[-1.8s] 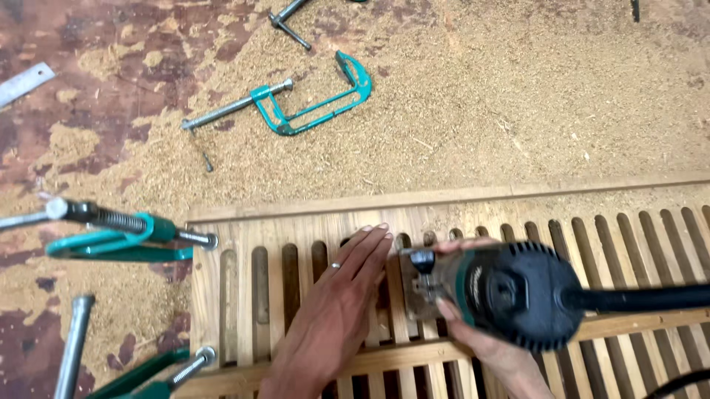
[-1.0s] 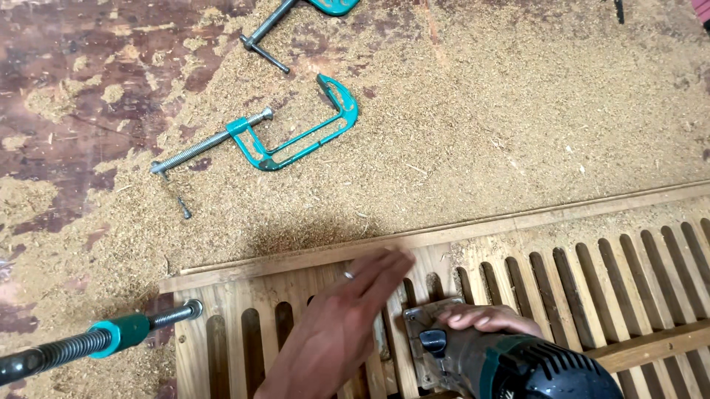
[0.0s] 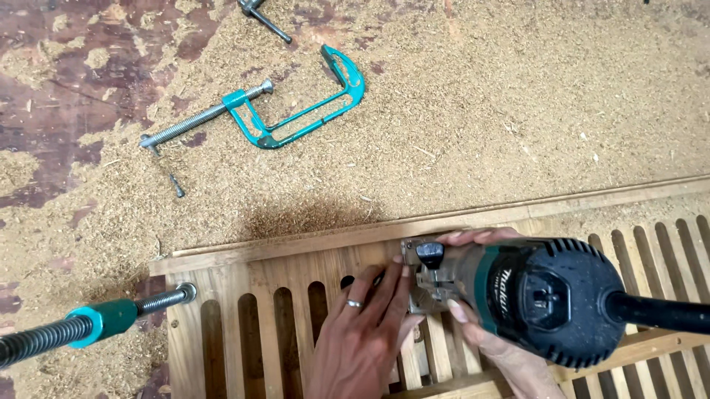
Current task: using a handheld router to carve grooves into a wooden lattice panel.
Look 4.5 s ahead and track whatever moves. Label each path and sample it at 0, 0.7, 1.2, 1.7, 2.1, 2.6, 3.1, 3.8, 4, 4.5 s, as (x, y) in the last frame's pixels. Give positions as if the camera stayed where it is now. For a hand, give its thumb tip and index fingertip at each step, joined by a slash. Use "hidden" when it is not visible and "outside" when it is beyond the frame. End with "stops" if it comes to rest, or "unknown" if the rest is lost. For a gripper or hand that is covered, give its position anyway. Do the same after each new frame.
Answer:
black and teal handheld trim router: (519, 294) (529, 309) (534, 372) (528, 373) (528, 341) (504, 264) (501, 243) (523, 327) (535, 339) (513, 298)
left hand: (421, 320)/(404, 267) (438, 338)/(430, 295) (460, 396)/(430, 346) (398, 333)/(402, 295) (414, 347)/(408, 305) (407, 315)/(411, 276) (410, 308)/(419, 268) (440, 381)/(433, 336) (441, 388)/(436, 346) (433, 374)/(424, 326)
right hand: (444, 309)/(472, 245) (460, 316)/(496, 264) (482, 392)/(503, 337) (476, 397)/(496, 336) (455, 345)/(485, 286) (436, 280)/(454, 232) (438, 276)/(444, 237) (456, 341)/(462, 305) (462, 354)/(480, 312) (447, 327)/(449, 288)

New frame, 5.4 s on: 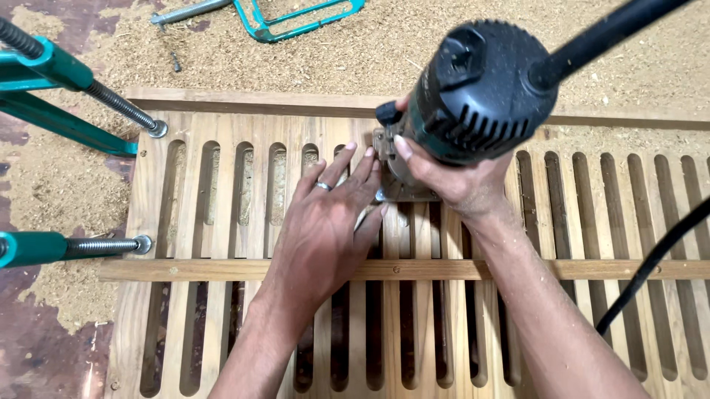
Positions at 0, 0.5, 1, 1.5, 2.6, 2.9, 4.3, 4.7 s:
black and teal handheld trim router: (460, 111) (467, 162) (460, 104) (430, 105) (460, 106) (467, 112) (517, 157) (512, 196)
left hand: (385, 207)/(384, 161) (387, 243)/(384, 175) (387, 224)/(373, 170) (399, 197)/(379, 156) (437, 198)/(411, 165) (434, 210)/(405, 166) (428, 235)/(410, 163) (428, 240)/(406, 175)
right hand: (400, 144)/(433, 82) (399, 194)/(407, 156) (404, 124)/(424, 82) (407, 66)/(414, 65) (433, 66)/(456, 56) (440, 73)/(463, 68) (455, 178)/(494, 116) (450, 195)/(491, 136)

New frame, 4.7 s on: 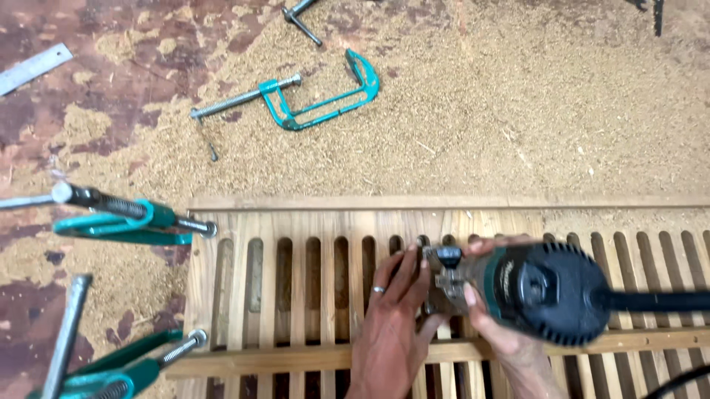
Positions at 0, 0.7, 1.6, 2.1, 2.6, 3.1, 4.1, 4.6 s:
black and teal handheld trim router: (519, 288) (513, 287) (515, 282) (517, 275) (519, 255) (523, 246) (521, 263) (509, 264)
left hand: (447, 315)/(426, 258) (440, 296)/(422, 260) (435, 306)/(421, 254) (435, 301)/(422, 248) (434, 283)/(422, 239) (440, 280)/(431, 228) (443, 287)/(436, 274) (459, 335)/(463, 352)
right hand: (468, 289)/(500, 242) (460, 281)/(493, 237) (467, 271)/(505, 222) (462, 261)/(496, 222) (462, 241)/(496, 206) (464, 247)/(493, 208) (456, 279)/(480, 260) (459, 283)/(483, 240)

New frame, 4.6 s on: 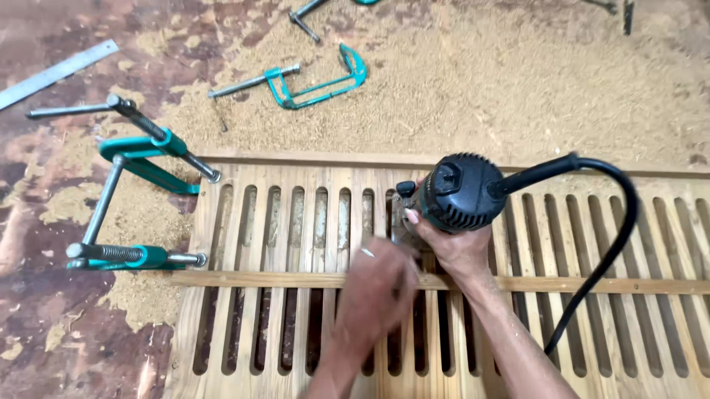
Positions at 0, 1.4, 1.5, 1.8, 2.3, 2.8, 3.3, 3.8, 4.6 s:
black and teal handheld trim router: (449, 197) (450, 225) (454, 230) (454, 238) (446, 237) (446, 220) (448, 198) (446, 221) (448, 215)
left hand: (409, 259)/(413, 275) (414, 303)/(399, 210) (409, 302)/(397, 212) (416, 304)/(393, 212) (415, 305)/(387, 213) (423, 305)/(388, 205) (417, 291)/(392, 207) (428, 303)/(385, 201) (343, 213)/(391, 183)
right hand: (409, 213)/(430, 180) (405, 241)/(431, 207) (409, 242)/(431, 209) (414, 247)/(435, 207) (404, 237)/(429, 205) (404, 227)/(431, 191) (409, 206)/(428, 176) (407, 228)/(432, 193) (402, 223)/(422, 186)

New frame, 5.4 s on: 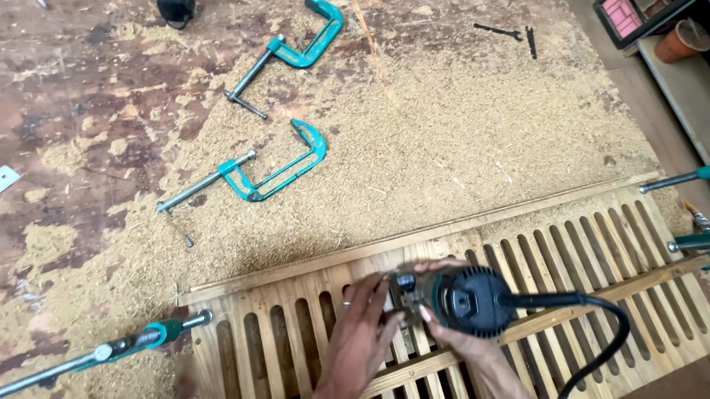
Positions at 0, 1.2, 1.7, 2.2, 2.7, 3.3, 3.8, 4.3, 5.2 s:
black and teal handheld trim router: (457, 299) (457, 293) (460, 315) (457, 321) (446, 281) (440, 257) (444, 258) (452, 293) (449, 277)
left hand: (403, 314)/(389, 279) (450, 380)/(411, 296) (440, 373)/(407, 309) (434, 373)/(390, 296) (441, 377)/(389, 293) (446, 375)/(389, 289) (450, 381)/(391, 290) (402, 325)/(397, 292) (407, 324)/(395, 287)
right hand: (421, 319)/(427, 268) (424, 310)/(428, 275) (425, 329)/(427, 297) (423, 332)/(429, 304) (406, 293)/(417, 278) (399, 271)/(412, 253) (400, 273)/(416, 250) (412, 309)/(418, 283) (415, 293)/(423, 280)

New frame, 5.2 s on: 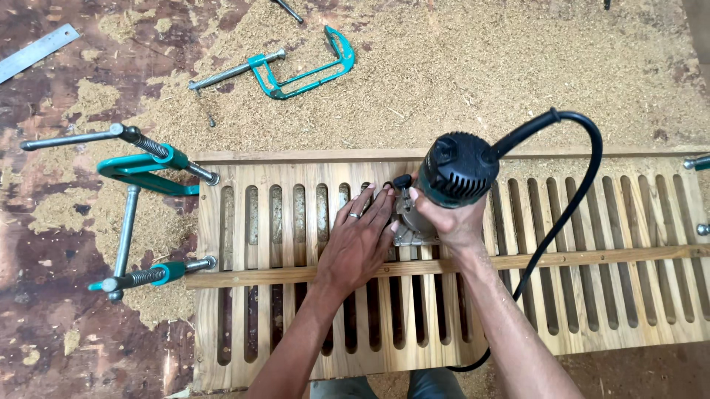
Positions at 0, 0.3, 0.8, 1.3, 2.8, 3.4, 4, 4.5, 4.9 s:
black and teal handheld trim router: (446, 181) (441, 167) (431, 155) (444, 155) (471, 206) (474, 206) (473, 206) (476, 203) (476, 197)
left hand: (397, 222)/(394, 192) (398, 222)/(392, 191) (394, 220)/(394, 193) (436, 218)/(408, 202) (427, 255)/(411, 204) (427, 249)/(410, 204) (424, 242)/(408, 200) (423, 237)/(410, 197) (421, 233)/(408, 196)
right hand: (410, 191)/(420, 179) (405, 173)/(425, 163) (403, 150)/(414, 145) (417, 143)/(428, 140) (424, 214)/(441, 195) (428, 215)/(441, 197) (427, 214)/(443, 190) (426, 210)/(440, 189) (424, 204)/(441, 182)

